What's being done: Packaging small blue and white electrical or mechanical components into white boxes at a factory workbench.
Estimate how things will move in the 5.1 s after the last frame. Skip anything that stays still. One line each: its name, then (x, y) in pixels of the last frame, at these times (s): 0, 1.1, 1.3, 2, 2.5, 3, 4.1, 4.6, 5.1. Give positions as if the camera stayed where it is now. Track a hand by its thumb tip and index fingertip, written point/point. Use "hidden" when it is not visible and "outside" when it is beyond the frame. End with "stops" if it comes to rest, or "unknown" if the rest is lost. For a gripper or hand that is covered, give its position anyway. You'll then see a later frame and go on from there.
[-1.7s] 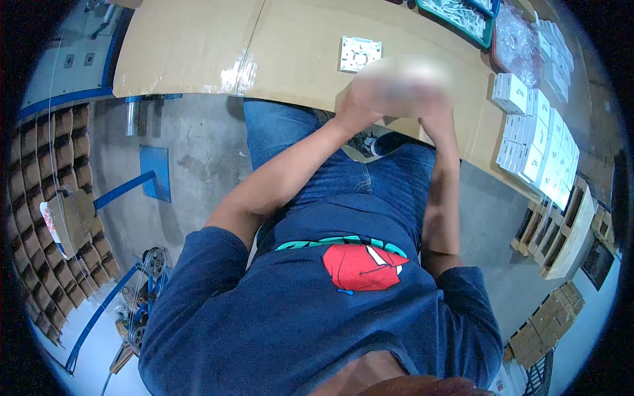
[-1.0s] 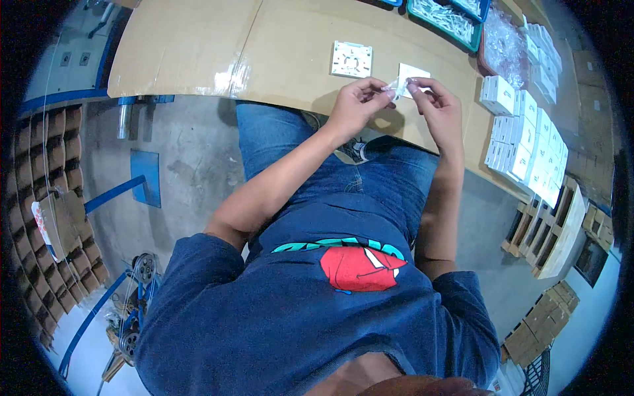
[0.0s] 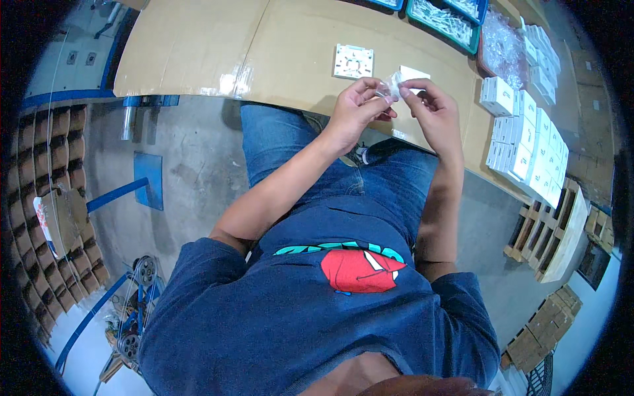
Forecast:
left hand: (387, 97)/(388, 90) (392, 100)/(389, 88) (390, 100)/(387, 89) (382, 92)/(382, 76) (377, 89)/(379, 81) (376, 89)/(375, 81) (376, 96)/(371, 79) (373, 91)/(371, 81) (378, 92)/(377, 82)
right hand: (402, 94)/(401, 87) (405, 92)/(405, 84) (398, 97)/(401, 84) (407, 89)/(409, 82) (402, 91)/(403, 84) (403, 90)/(402, 83) (395, 91)/(394, 85) (387, 100)/(390, 89) (404, 93)/(398, 88)

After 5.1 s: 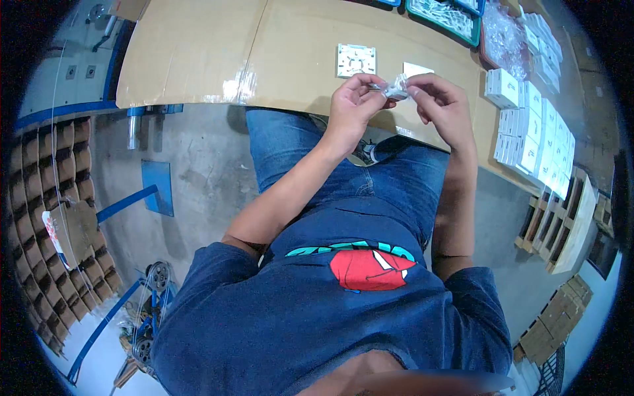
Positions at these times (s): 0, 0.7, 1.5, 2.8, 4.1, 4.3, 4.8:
left hand: (383, 92)/(382, 81) (387, 98)/(389, 89) (387, 93)/(394, 92) (378, 86)/(384, 83) (386, 94)/(384, 79) (386, 93)/(384, 79) (383, 92)/(385, 90)
right hand: (409, 92)/(404, 86) (409, 96)/(405, 88) (411, 99)/(412, 94) (401, 98)/(403, 86) (403, 92)/(404, 87) (402, 92)/(404, 86) (397, 97)/(395, 83)

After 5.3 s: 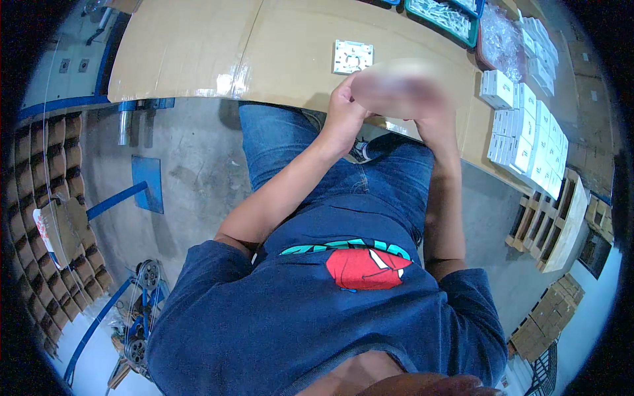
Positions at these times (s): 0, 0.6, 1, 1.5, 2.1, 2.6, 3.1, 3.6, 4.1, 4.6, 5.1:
small clear plastic bag of white parts: hidden hidden hidden (384, 80) (387, 81) (383, 80) (383, 84) (384, 80) (365, 78) (353, 64) (342, 66)
left hand: (380, 86)/(382, 82) (382, 89)/(382, 77) (383, 91)/(383, 78) (385, 91)/(381, 70) (384, 91)/(383, 77) (379, 87)/(381, 74) (358, 71)/(368, 71) (371, 79)/(372, 69) (356, 78)/(361, 74) (332, 64)/(338, 61) (323, 66)/(327, 62)
right hand: (395, 92)/(395, 81) (400, 90)/(397, 82) (402, 87)/(401, 81) (401, 85)/(400, 80) (405, 83)/(404, 79) (399, 88)/(397, 81) (404, 84)/(401, 81) (400, 82)/(398, 79) (383, 81)/(382, 77) (376, 48)/(377, 47) outside

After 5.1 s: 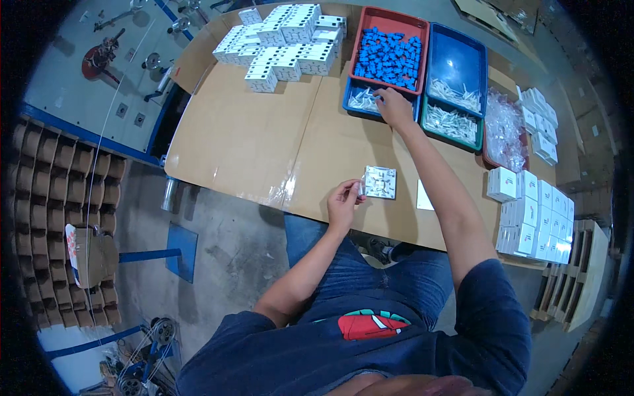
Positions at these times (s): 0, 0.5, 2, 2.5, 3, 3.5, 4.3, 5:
small clear plastic bag of white parts: (371, 185) (372, 183) (376, 183) (374, 184) (375, 185) (378, 191) (382, 198) (388, 205)
left hand: (355, 185)/(359, 181) (356, 185)/(359, 182) (359, 181)/(362, 177) (364, 184)/(363, 174) (371, 190)/(370, 180) (374, 191)/(375, 185) (379, 192)/(382, 188) (388, 197)/(390, 195)
right hand: (378, 101)/(376, 97) (370, 99)/(369, 97) (394, 186)/(395, 182) (387, 182)/(386, 178) (383, 185)/(384, 181) (384, 192)/(385, 188) (393, 202)/(394, 197) (397, 210)/(402, 206)

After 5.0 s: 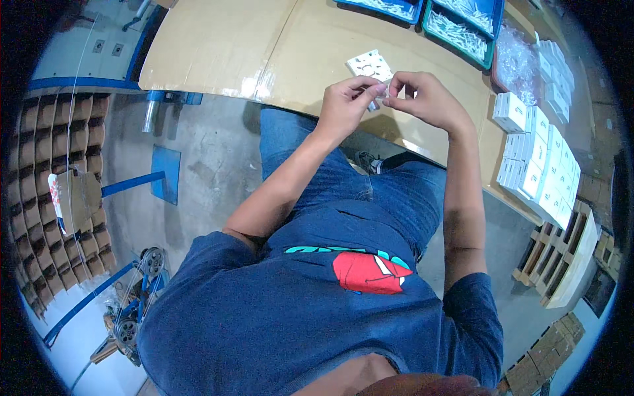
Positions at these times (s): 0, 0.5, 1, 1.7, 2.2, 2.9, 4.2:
small clear plastic bag of white parts: (378, 97) (382, 80) (380, 77) (380, 84) (382, 85) (382, 85) (382, 94)
left hand: (379, 89)/(381, 88) (381, 85)/(382, 73) (375, 74)/(379, 69) (371, 71)/(377, 68) (373, 73)/(378, 70) (373, 73)/(378, 70) (378, 84)/(378, 78)
right hand: (388, 103)/(395, 100) (394, 89)/(390, 79) (396, 81)/(393, 72) (394, 82)/(393, 75) stops

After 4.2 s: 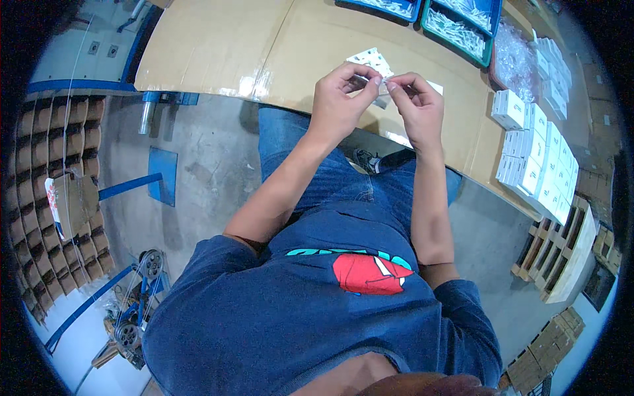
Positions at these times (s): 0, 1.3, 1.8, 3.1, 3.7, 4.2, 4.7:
small clear plastic bag of white parts: (382, 92) (385, 91) (380, 88) (381, 94) (375, 94) (393, 84) (402, 80)
left hand: (378, 82)/(377, 76) (379, 80)/(381, 76) (372, 78)/(375, 75) (374, 92)/(379, 84) (368, 90)/(374, 84) (352, 65)/(349, 48) (364, 90)/(352, 70)

